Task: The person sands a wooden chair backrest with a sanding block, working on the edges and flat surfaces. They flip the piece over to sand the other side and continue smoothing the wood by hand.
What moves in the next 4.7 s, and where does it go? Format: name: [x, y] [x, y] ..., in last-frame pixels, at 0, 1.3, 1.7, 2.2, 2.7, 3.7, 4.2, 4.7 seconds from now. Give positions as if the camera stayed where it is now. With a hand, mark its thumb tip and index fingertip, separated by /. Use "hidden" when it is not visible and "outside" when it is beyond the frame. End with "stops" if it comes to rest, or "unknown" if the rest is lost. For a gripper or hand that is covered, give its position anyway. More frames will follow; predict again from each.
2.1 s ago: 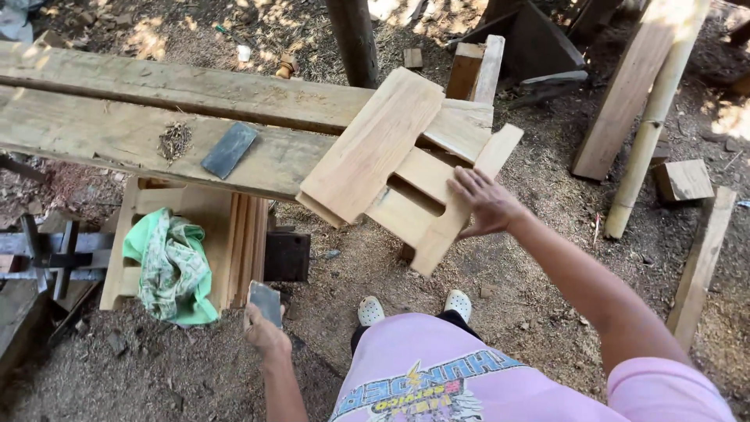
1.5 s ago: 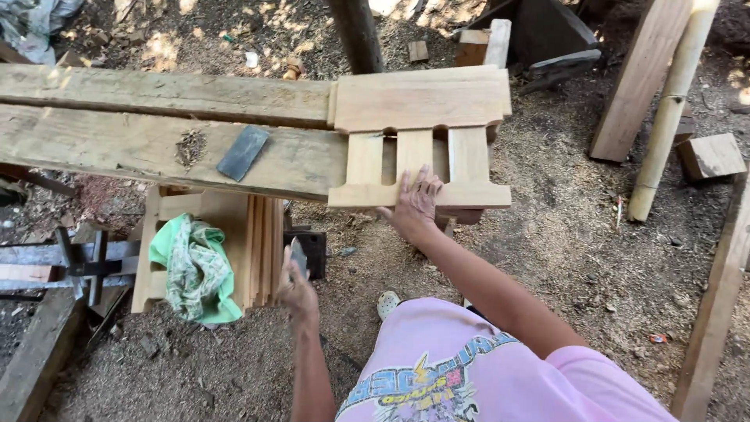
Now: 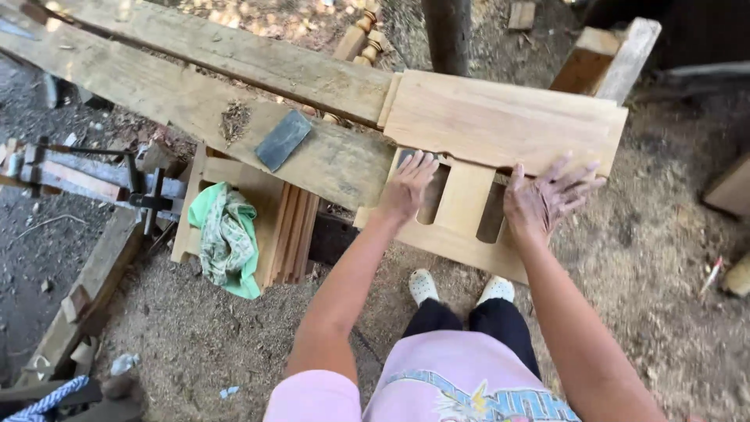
small gray sanding block: [415, 161] [375, 191] [373, 198] [384, 202] [404, 169] [394, 193] [387, 197] [397, 177]
left hand: [425, 182]/[434, 165] [386, 199]/[397, 187] [378, 201]/[393, 188] [395, 213]/[404, 198] [409, 193]/[418, 180] [403, 201]/[415, 187] [397, 213]/[406, 198] [408, 194]/[415, 180]
right hand: [517, 168]/[575, 154] [505, 172]/[570, 159] [504, 174]/[569, 161] [502, 174]/[566, 159] [499, 173]/[567, 157] [498, 172]/[564, 157] [504, 173]/[571, 157] [514, 174]/[575, 159]

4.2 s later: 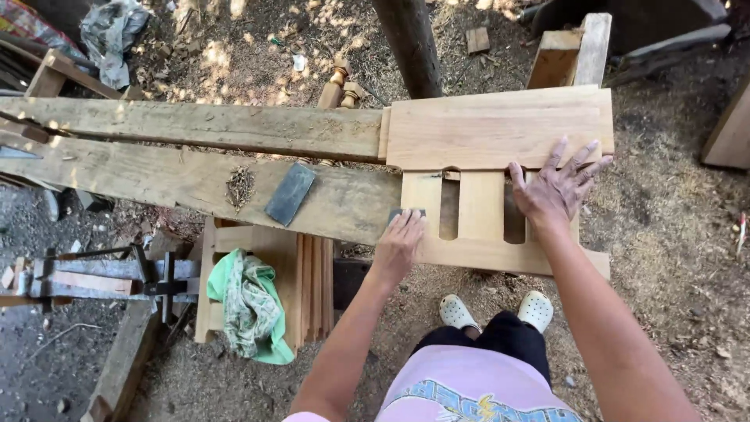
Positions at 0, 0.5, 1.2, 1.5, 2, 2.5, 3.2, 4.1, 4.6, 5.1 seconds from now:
small gray sanding block: [405, 216] [410, 196] [466, 206] [461, 216] [474, 190] [483, 176] [452, 175] [456, 199] [457, 202] [458, 176]
left hand: [418, 228]/[423, 212] [424, 208]/[427, 195] [470, 216]/[488, 200] [473, 221]/[486, 208] [488, 197]/[496, 187] [492, 188]/[504, 177] [464, 195]/[471, 189] [470, 207]/[478, 194] [476, 206]/[482, 191] [469, 197]/[481, 180]
right hand: [509, 166]/[567, 138] [519, 164]/[571, 139] [535, 161]/[573, 136] [539, 159]/[577, 134] [537, 157]/[576, 130] [538, 159]/[577, 132] [532, 165]/[560, 141] [541, 160]/[583, 136] [542, 158]/[584, 136] [541, 152]/[585, 126]

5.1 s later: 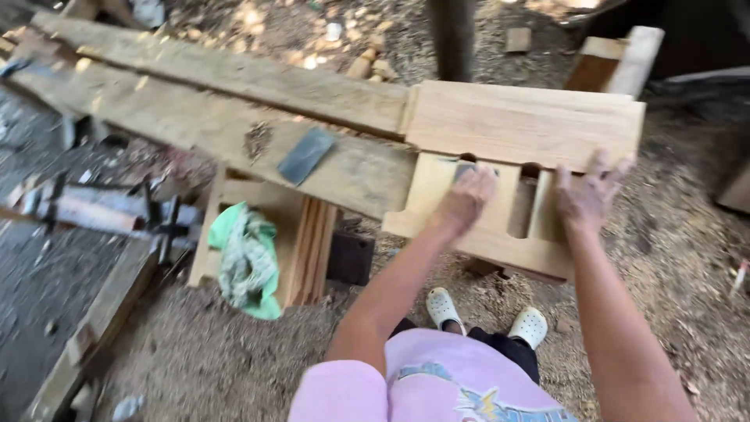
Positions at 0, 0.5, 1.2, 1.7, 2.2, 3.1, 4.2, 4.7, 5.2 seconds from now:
slatted wooden chair backrest: [506, 169] [498, 175] [484, 167] [478, 169] [477, 176] [477, 171] [490, 172] [488, 164] [487, 173]
small gray sanding block: [472, 173] [478, 177] [462, 196] [457, 184] [466, 179] [466, 178] [457, 178] [490, 192] [519, 212]
left hand: [478, 196]/[494, 182] [489, 196]/[500, 185] [475, 206]/[484, 193] [469, 199]/[475, 186] [476, 196]/[483, 181] [470, 193]/[485, 182] [469, 184]/[470, 166] [494, 202]/[499, 189] [538, 224]/[540, 208]
right hand: [561, 164]/[611, 145] [554, 172]/[603, 150] [536, 163]/[580, 142] [526, 165]/[570, 143] [530, 169]/[572, 148] [533, 169]/[575, 148] [539, 164]/[580, 143] [553, 176]/[593, 156] [546, 249]/[545, 227]

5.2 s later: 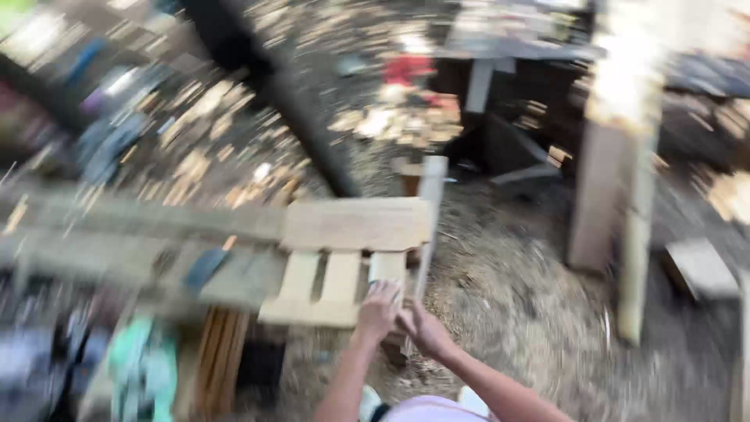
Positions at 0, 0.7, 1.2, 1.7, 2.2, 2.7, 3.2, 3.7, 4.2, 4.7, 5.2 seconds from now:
slatted wooden chair backrest: [346, 256] [352, 251] [356, 254] [358, 251] [360, 245] [356, 245] [373, 240] [372, 245] [376, 252] [366, 244] [365, 247]
small gray sanding block: [380, 288] [382, 293] [390, 297] [393, 296] [394, 267] [385, 285] [399, 276] [398, 263] [404, 260] [405, 265] [405, 289]
left hand: [395, 298]/[397, 285] [398, 305]/[402, 294] [402, 316]/[406, 297] [404, 310]/[407, 294] [404, 276]/[409, 262] [399, 289]/[402, 276] [401, 289]/[414, 272] [407, 276]/[416, 263] [416, 274]/[420, 258] [415, 279]/[423, 264] [420, 293]/[423, 282]
right hand: [395, 317]/[401, 300] [413, 300]/[410, 310] [416, 298]/[420, 303] [434, 294]/[436, 305] [427, 287]/[421, 299] [417, 293]/[414, 294] [435, 289]/[431, 292] [441, 295]/[436, 297] [444, 297]/[439, 298] [437, 292]/[430, 293] [439, 295]/[435, 289]

